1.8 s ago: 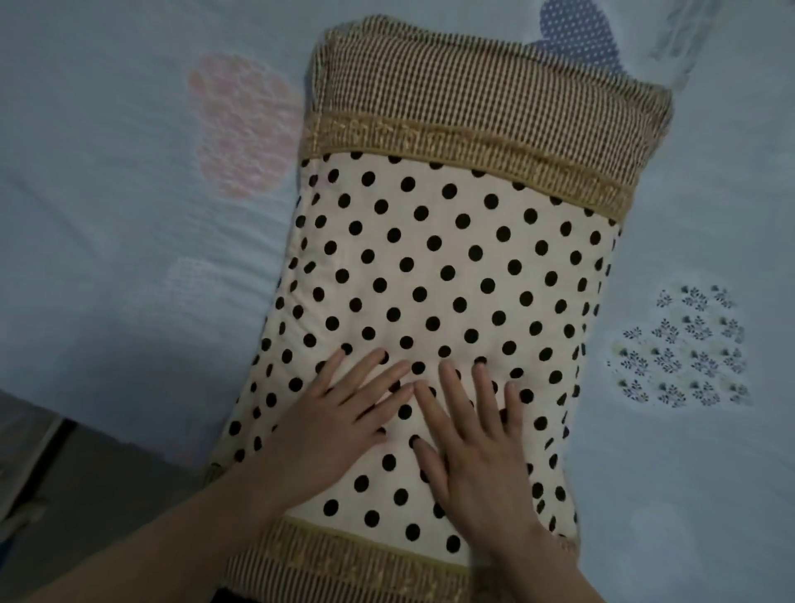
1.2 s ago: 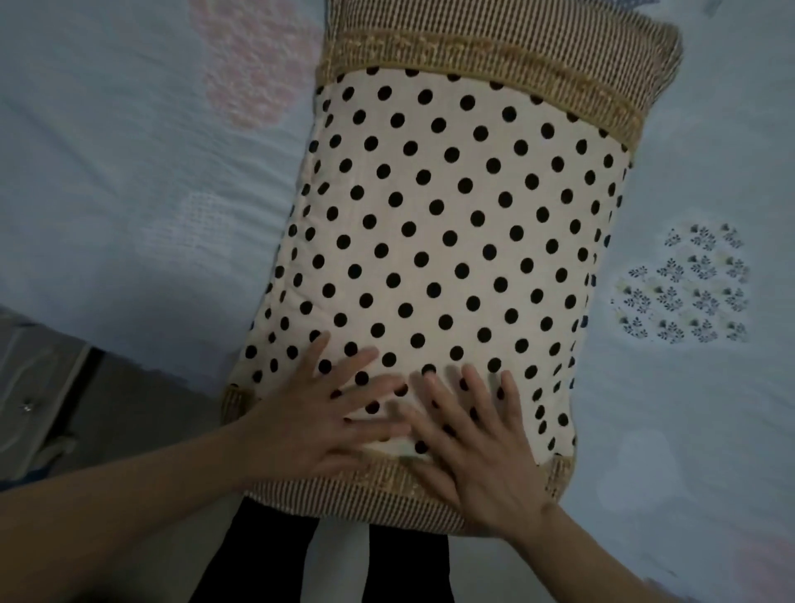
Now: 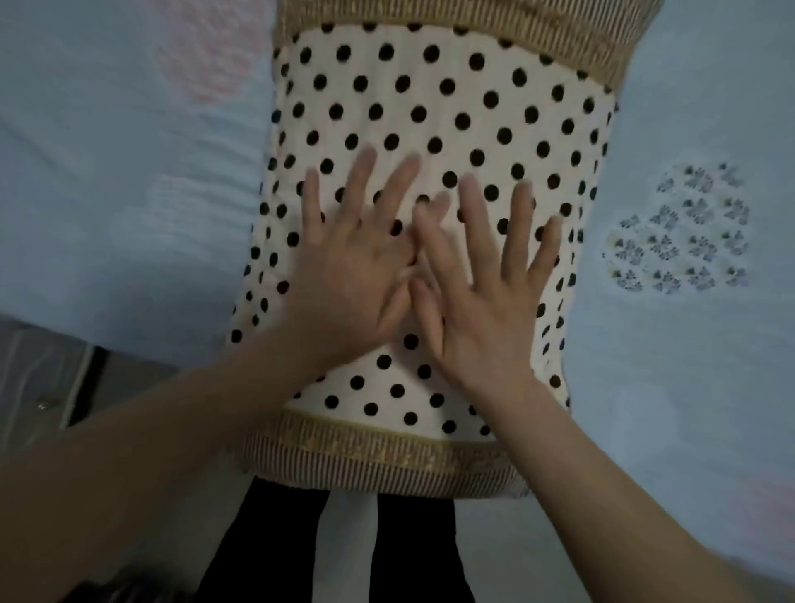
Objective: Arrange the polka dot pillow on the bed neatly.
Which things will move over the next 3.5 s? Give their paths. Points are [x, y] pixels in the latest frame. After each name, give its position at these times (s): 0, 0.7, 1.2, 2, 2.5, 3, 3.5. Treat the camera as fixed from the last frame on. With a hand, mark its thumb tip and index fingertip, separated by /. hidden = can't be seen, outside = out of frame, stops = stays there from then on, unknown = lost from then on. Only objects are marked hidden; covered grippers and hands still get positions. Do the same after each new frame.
polka dot pillow with brown ends: [425, 224] [408, 256] [422, 240] [422, 223] [418, 225] [415, 233] [408, 283]
left hand: [413, 260]/[428, 189] [398, 418]/[379, 326] [411, 215]/[412, 161] outside [418, 186]/[414, 121] [403, 230]/[369, 154] [349, 222]/[329, 116]
right hand: [421, 266]/[430, 204] [392, 404]/[390, 350] [426, 219]/[442, 175] outside [436, 182]/[462, 125] [426, 220]/[459, 170] [481, 218]/[522, 143]

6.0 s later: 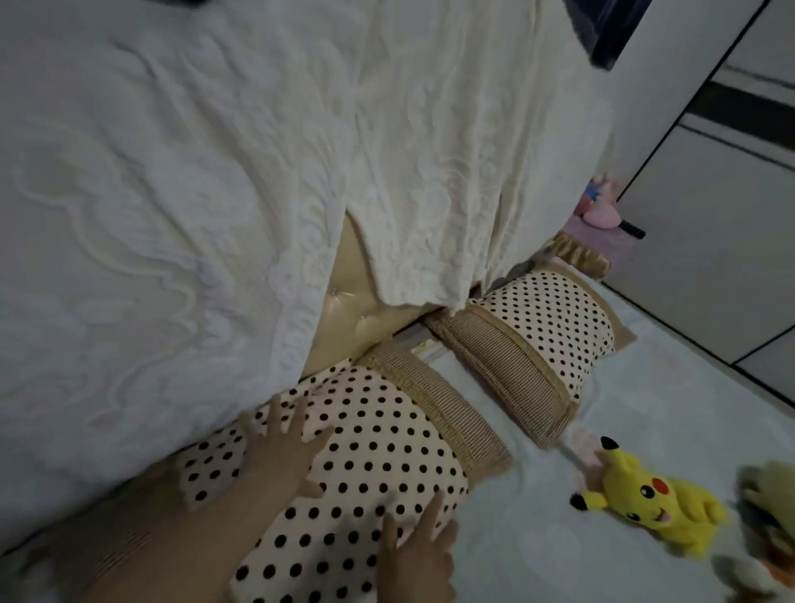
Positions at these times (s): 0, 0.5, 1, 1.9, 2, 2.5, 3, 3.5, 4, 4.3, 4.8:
polka dot pillow with brown ends: hidden [314, 495] [315, 517] [304, 497] [482, 482] stops

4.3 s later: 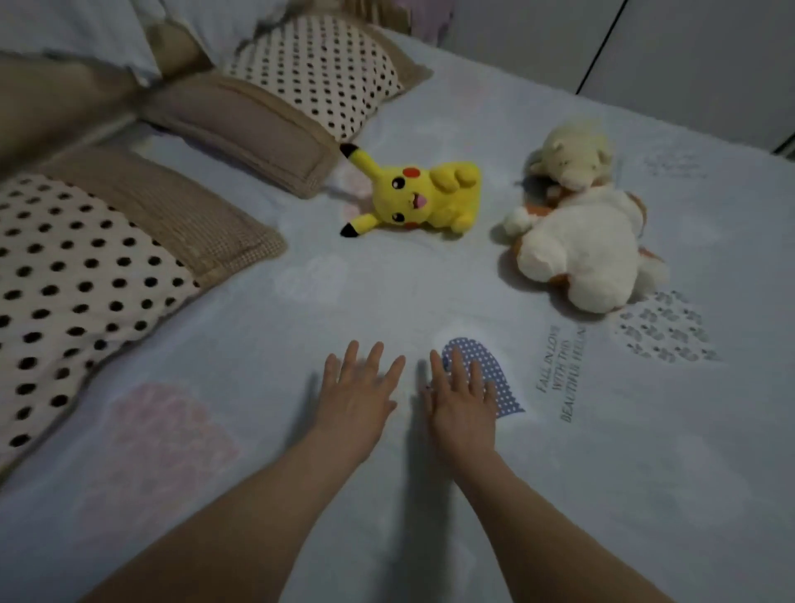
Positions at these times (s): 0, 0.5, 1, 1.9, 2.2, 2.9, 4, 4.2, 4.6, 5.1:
yellow Pikachu plush toy: [422, 198] [422, 198] [422, 198] [422, 198] [422, 198] [422, 198] [428, 214] [438, 218] [429, 246] [480, 235]
left hand: [395, 392]/[402, 346] [411, 379]/[412, 348] [415, 329]/[419, 310] [417, 332]/[418, 308] [416, 332]/[419, 307] [418, 328]/[420, 307] [397, 214]/[348, 211] [429, 189]/[391, 174] [426, 229]/[410, 205] [488, 210]/[476, 175]
right hand: [426, 384]/[436, 351] [431, 352]/[436, 340] [434, 345]/[441, 322] [442, 318]/[443, 299] [441, 318]/[441, 297] [438, 318]/[437, 300] [445, 228]/[448, 216] [435, 215]/[453, 228] [432, 241]/[455, 227] [485, 228]/[503, 209]

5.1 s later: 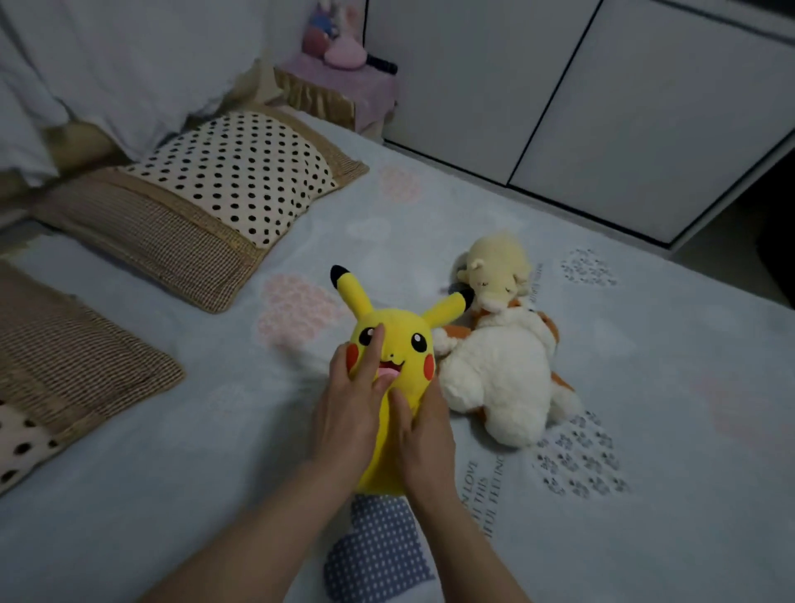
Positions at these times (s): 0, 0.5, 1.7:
yellow Pikachu plush toy: [390, 392] [659, 348] hidden
right hand: [396, 382]/[420, 352] outside unknown

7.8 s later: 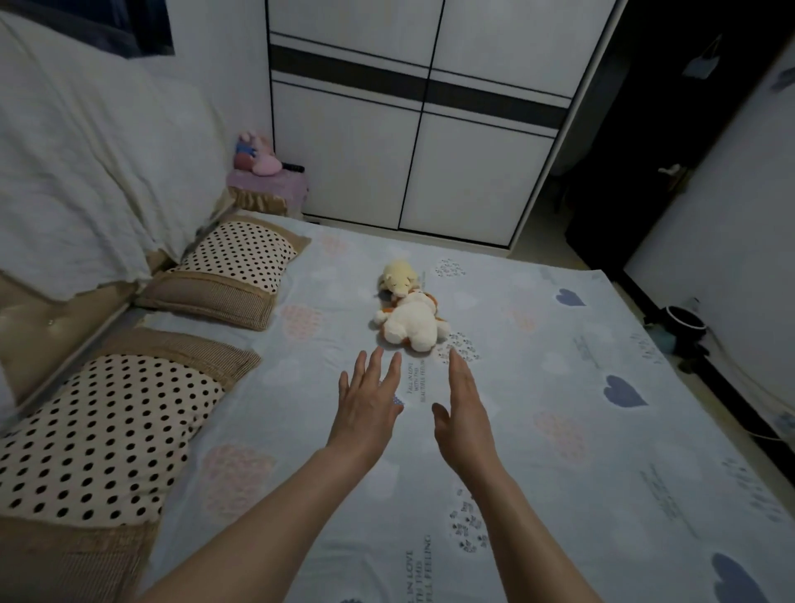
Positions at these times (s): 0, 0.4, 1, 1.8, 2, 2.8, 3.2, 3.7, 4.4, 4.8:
left hand: [397, 397]/[393, 344] [546, 439]/[541, 380] [731, 504]/[744, 440] [777, 493]/[777, 435] [746, 478]/[744, 420] [748, 602]/[732, 545] outside outside outside outside

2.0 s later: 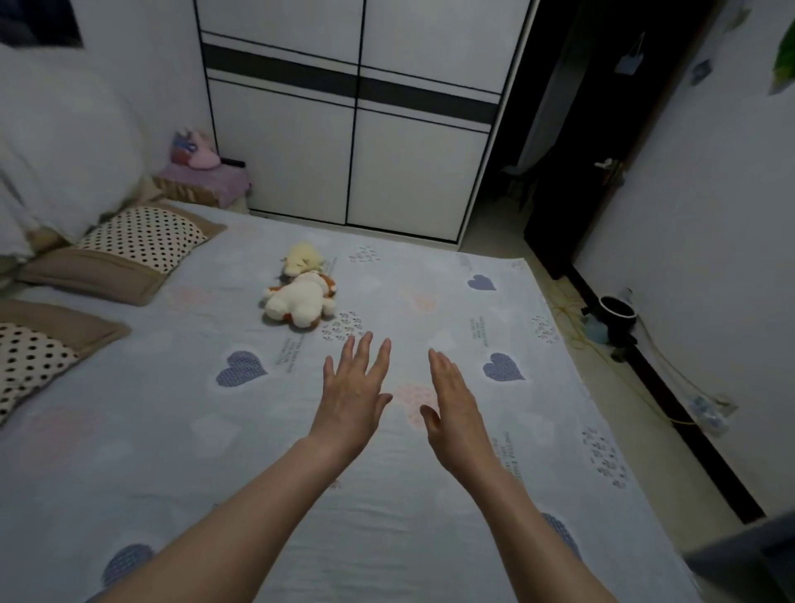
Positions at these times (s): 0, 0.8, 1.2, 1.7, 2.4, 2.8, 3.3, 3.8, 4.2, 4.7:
left hand: [384, 387]/[381, 332] [405, 512]/[395, 458] outside/[344, 562] outside [377, 589]/[364, 557] outside outside outside outside outside
right hand: [423, 402]/[433, 349] [433, 502]/[427, 446] [403, 587]/[390, 536] outside [394, 570]/[390, 548] outside outside outside outside outside

